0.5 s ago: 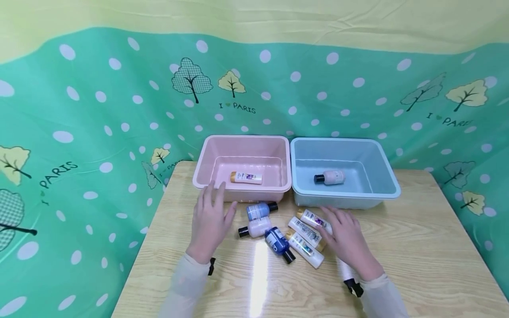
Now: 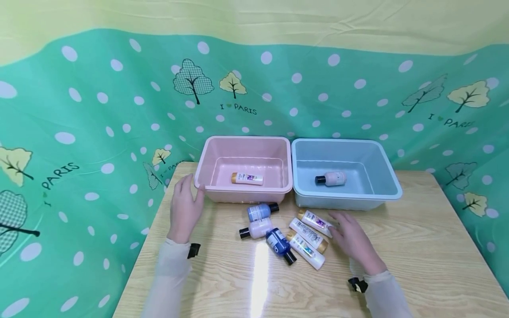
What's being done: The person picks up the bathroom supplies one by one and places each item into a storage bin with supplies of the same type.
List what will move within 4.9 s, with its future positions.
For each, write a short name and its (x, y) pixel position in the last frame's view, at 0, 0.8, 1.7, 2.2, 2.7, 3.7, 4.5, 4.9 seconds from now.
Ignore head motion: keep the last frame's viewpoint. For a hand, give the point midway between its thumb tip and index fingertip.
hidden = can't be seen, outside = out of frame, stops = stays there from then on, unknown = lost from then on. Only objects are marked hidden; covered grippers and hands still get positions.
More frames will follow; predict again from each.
white gold-capped bottle with purple label: (316, 223) (317, 222) (318, 221) (316, 223) (313, 209) (272, 150) (248, 146) (251, 158)
right hand: (328, 221) (326, 230) (328, 223) (333, 220) (331, 208) (287, 142) (256, 138) (254, 150)

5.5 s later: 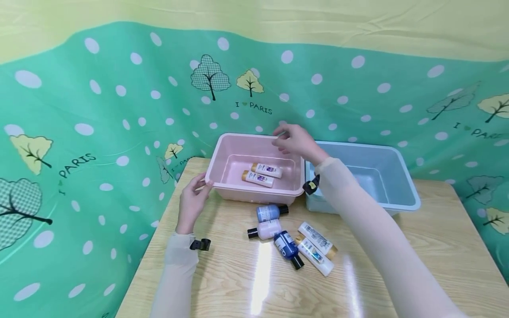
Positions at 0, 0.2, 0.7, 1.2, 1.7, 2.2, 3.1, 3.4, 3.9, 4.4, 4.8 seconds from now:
right hand: (270, 139) (279, 143) (309, 170) (324, 210) (321, 229) (322, 235) (323, 245) (322, 242) (324, 236) (327, 232) (328, 230)

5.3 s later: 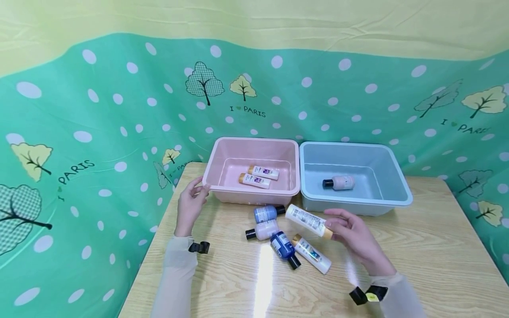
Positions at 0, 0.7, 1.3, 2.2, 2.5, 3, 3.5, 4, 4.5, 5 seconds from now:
white gold-capped bottle with gray label: (309, 222) (299, 183) (269, 147) (256, 154) (261, 177) stops
right hand: (324, 219) (314, 180) (282, 142) (263, 148) (263, 149) (268, 141) (284, 157) (309, 182) (322, 213) (319, 232)

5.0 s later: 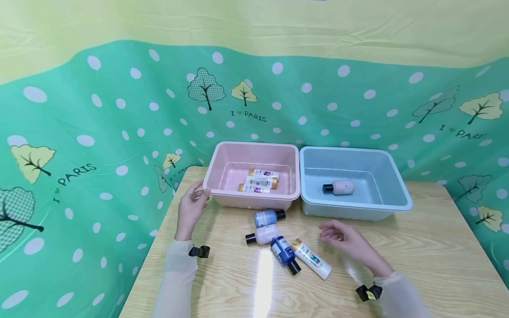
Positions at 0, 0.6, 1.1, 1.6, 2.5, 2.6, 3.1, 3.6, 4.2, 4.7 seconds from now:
white gold-capped bottle with teal label: (311, 259) (311, 259) (311, 259) (311, 259) (315, 250) (315, 248) (313, 231) (301, 193) (278, 151) (263, 155)
right hand: (320, 236) (314, 251) (308, 257) (308, 259) (313, 248) (313, 245) (313, 230) (302, 191) (277, 149) (260, 152)

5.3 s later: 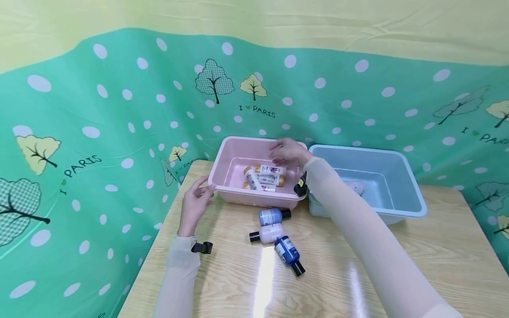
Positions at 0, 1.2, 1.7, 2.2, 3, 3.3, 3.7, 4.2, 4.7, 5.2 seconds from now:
left hand: (208, 180) (207, 180) (207, 180) (208, 180) (207, 182) (205, 185) (215, 195) (239, 207) (252, 220) (256, 228)
right hand: (267, 154) (283, 155) (297, 169) (317, 182) (345, 197) (356, 199) (372, 200) (399, 201) (421, 202) (428, 205)

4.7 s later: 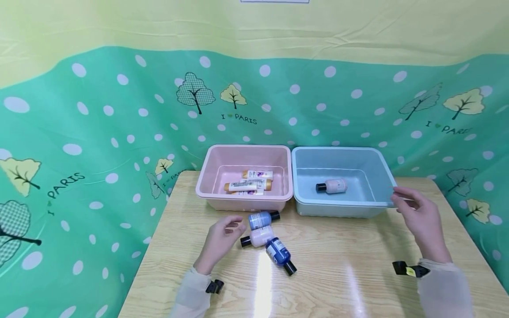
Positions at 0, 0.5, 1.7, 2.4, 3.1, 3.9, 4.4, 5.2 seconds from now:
pale pink bottle with black cap: (258, 237) (258, 237) (258, 236) (257, 234) (257, 229) (281, 201) (309, 168) (347, 152)
left hand: (241, 224) (246, 232) (248, 240) (245, 236) (244, 229) (265, 199) (293, 166) (337, 147)

